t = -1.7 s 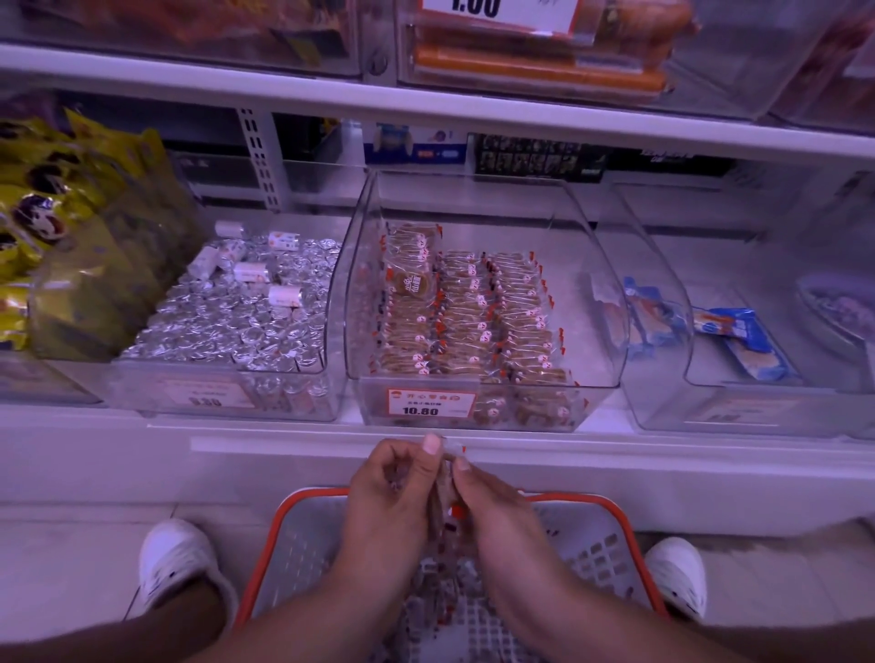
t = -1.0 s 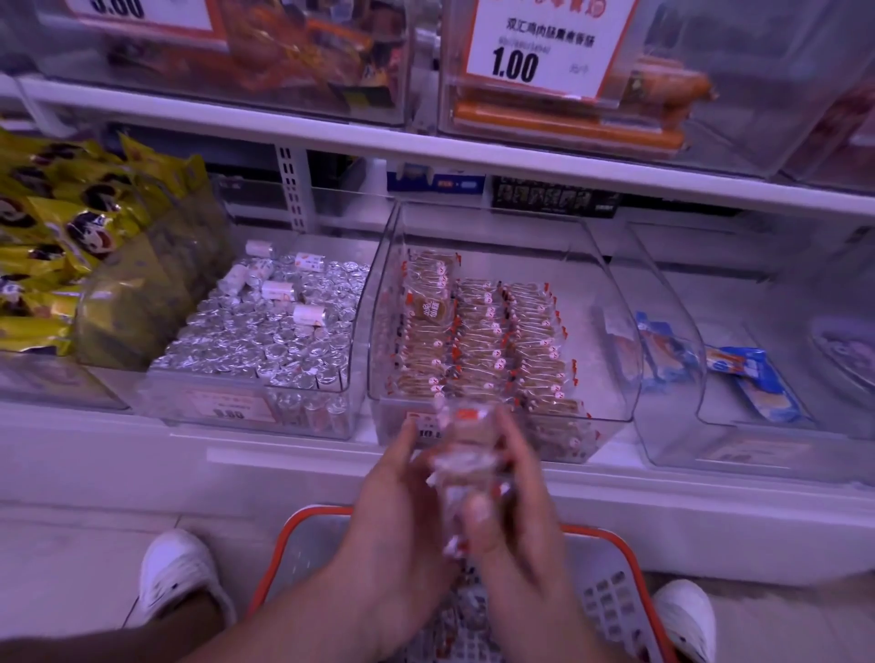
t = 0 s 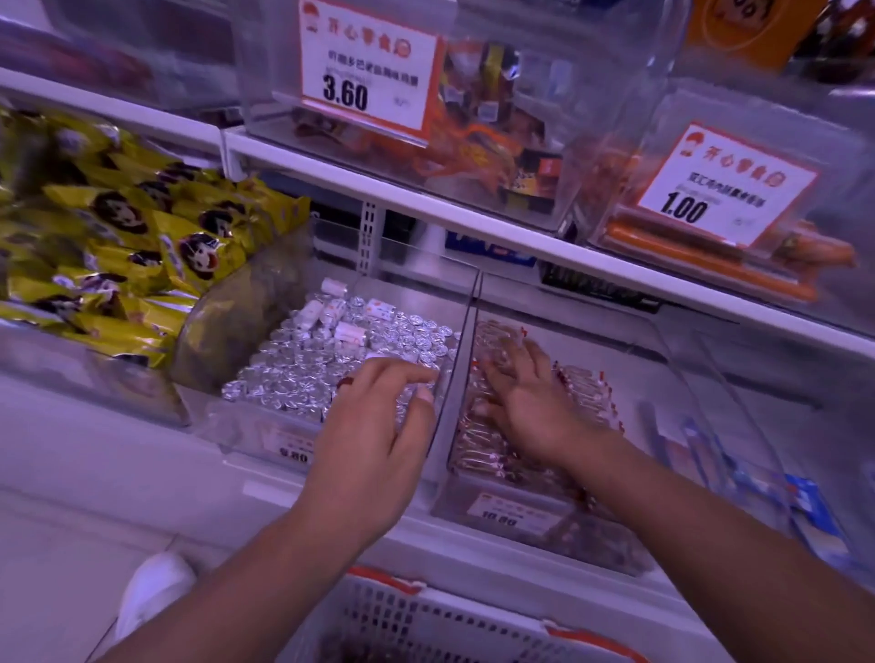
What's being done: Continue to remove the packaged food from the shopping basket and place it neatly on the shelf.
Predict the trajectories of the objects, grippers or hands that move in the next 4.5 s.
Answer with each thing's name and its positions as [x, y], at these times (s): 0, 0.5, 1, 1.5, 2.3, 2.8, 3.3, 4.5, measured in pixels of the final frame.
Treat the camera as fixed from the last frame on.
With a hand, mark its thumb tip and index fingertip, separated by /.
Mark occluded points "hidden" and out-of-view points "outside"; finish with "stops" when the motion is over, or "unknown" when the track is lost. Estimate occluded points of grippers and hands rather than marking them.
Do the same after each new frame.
left hand: [421, 390]/[437, 372] [437, 406]/[445, 384] [458, 435]/[454, 365] [429, 442]/[444, 383] outside outside outside outside
right hand: [475, 405]/[482, 347] [474, 401]/[491, 349] [478, 395]/[488, 351] [528, 399]/[542, 335] outside outside outside outside

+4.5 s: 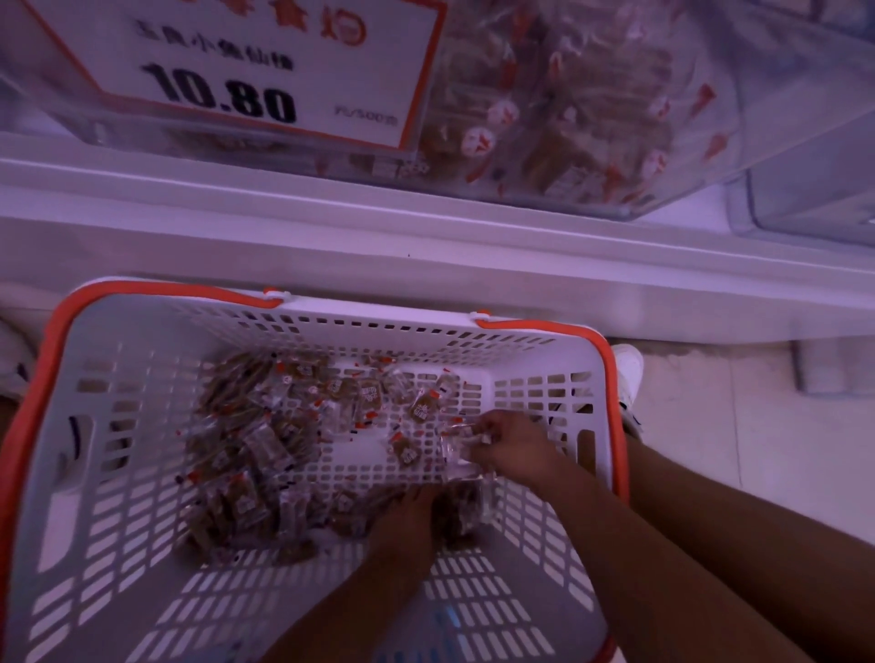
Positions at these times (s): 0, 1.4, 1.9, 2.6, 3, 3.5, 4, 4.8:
bunch of clear-wrapped brown snacks: [455, 503] [279, 466] [388, 310] [333, 389] [337, 368] [302, 378] [348, 348] [310, 413]
right hand: [467, 456]/[465, 440] [482, 603]/[417, 328] [579, 397]/[515, 206] [375, 449]/[361, 326] [446, 335]/[413, 292] [279, 492]/[259, 361] [355, 472]/[312, 333] [251, 449]/[129, 425]

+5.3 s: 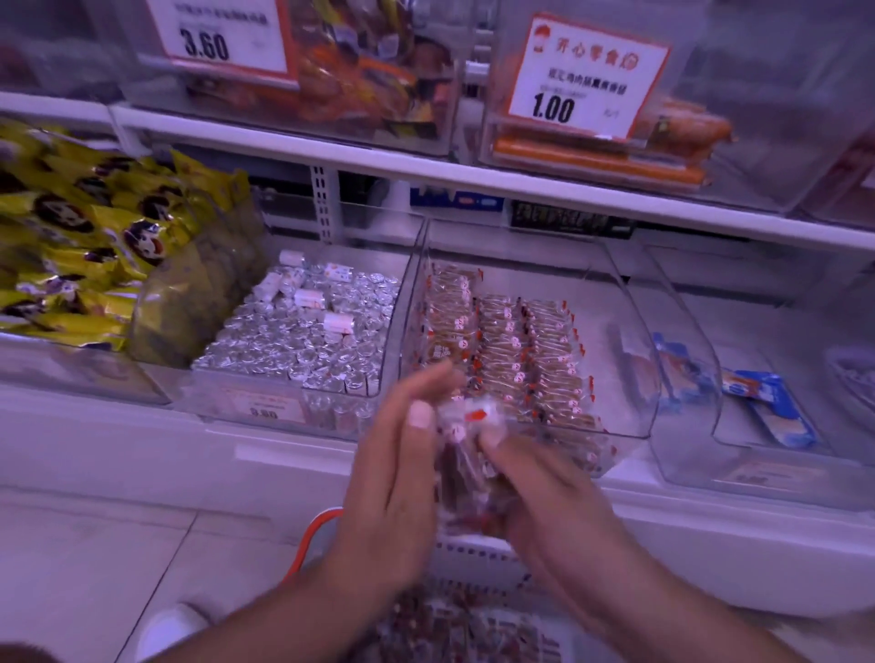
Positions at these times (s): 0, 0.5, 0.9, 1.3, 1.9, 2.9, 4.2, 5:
bunch of clear-wrapped brown snacks: [469, 462] [449, 356] [452, 357] [444, 353] [434, 365] [443, 363] stops
bunch of clear-wrapped brown snacks: hidden hidden hidden hidden hidden hidden [448, 637] [418, 608]
left hand: [419, 398]/[454, 371] [339, 321]/[369, 311] [374, 347]/[392, 334] [401, 382]/[379, 306] [388, 396]/[380, 325] outside/[339, 647] [406, 659]/[422, 618] [404, 582]/[409, 591]
right hand: [469, 435]/[443, 426] [440, 381]/[435, 319] [443, 397]/[454, 307] [427, 390]/[435, 313] [427, 394]/[426, 314] [440, 662]/[451, 625] [459, 649]/[464, 656] [441, 610]/[433, 606]

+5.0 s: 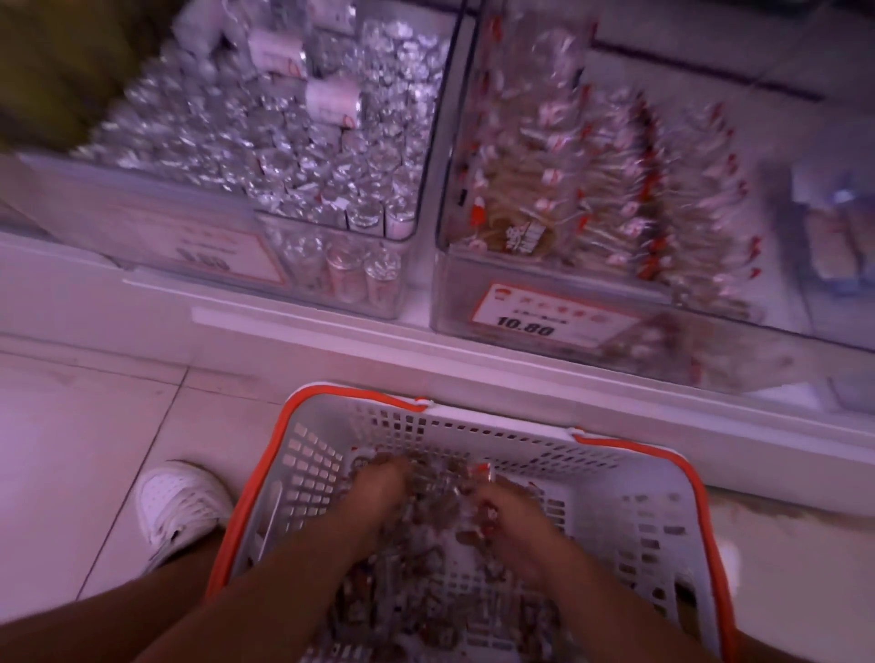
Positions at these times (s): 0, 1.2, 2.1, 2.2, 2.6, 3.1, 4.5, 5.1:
bunch of clear-wrapped brown snacks: [437, 492] [594, 414] [507, 208] [498, 209] [513, 206] [520, 202] [513, 217] [513, 217]
left hand: [423, 466]/[427, 472] [583, 358]/[590, 322] [380, 111]/[408, 79] [405, 132]/[425, 95] [436, 170]/[482, 132] [456, 289]/[507, 205] [378, 528]/[379, 468] [360, 483]/[358, 466]
right hand: [464, 497]/[455, 492] [572, 510]/[567, 325] [533, 236]/[479, 177] [518, 240]/[467, 197] [543, 255]/[532, 240] [535, 253]/[529, 229] [448, 532]/[451, 477] [436, 514]/[426, 472]

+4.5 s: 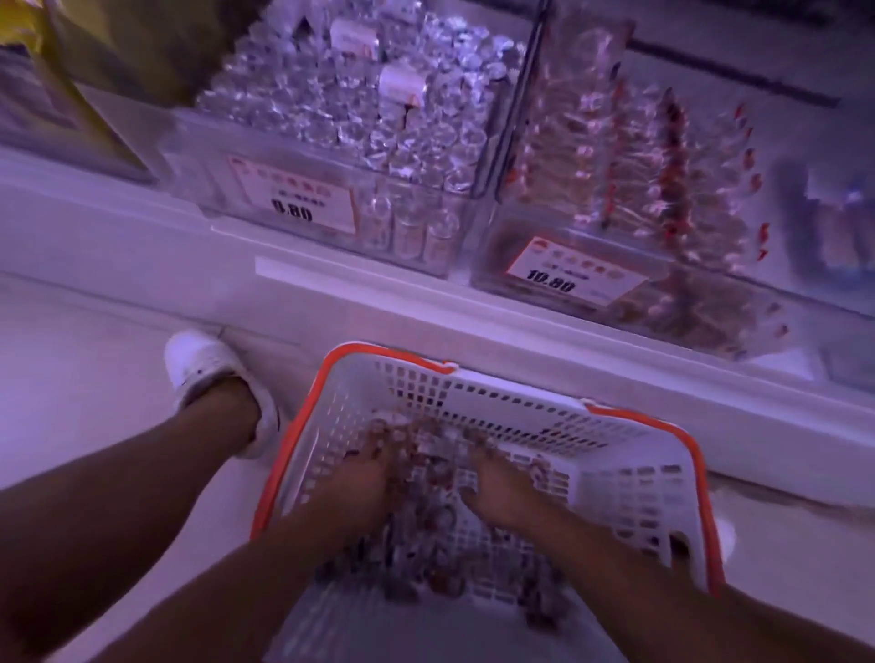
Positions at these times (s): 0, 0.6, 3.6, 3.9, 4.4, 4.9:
bunch of clear-wrapped brown snacks: hidden [419, 458] [712, 336] [836, 36] [661, 64] [639, 69]
left hand: [402, 478]/[403, 426] [381, 442]/[378, 428] [713, 280]/[667, 286] outside [547, 112]/outside [545, 118]/outside
right hand: [464, 489]/[467, 441] [451, 475]/[442, 437] [705, 371]/[699, 256] [772, 96]/outside [677, 84]/[698, 16] [653, 102]/[668, 36]

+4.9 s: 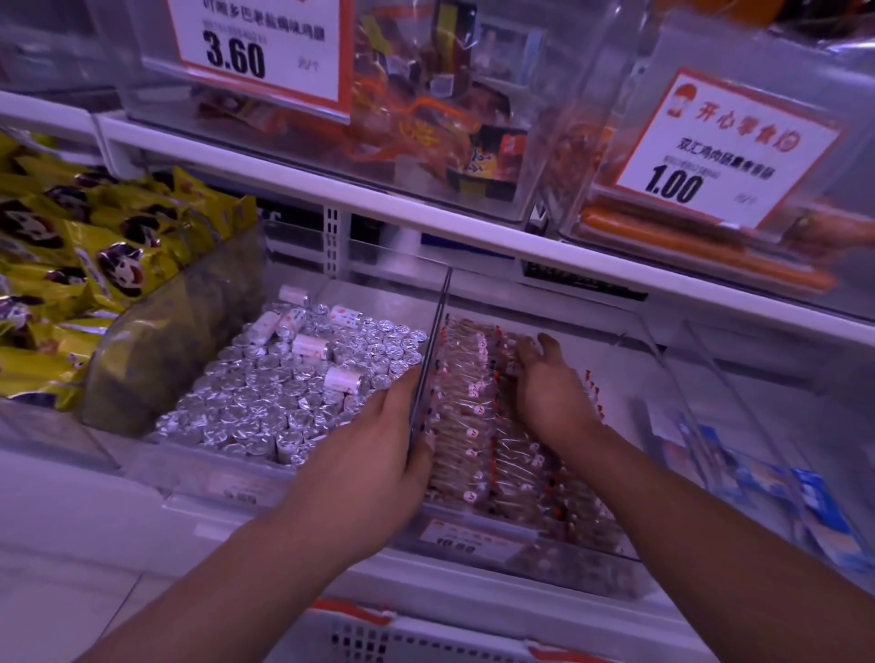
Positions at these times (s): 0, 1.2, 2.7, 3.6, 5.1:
bunch of clear-wrapped brown snacks: hidden hidden outside [533, 661] [517, 639]
left hand: [432, 429]/[429, 351] outside outside [539, 620]/[543, 590] [457, 631]/[446, 613]
right hand: [525, 376]/[526, 335] outside outside outside/[542, 597] [549, 652]/[541, 581]

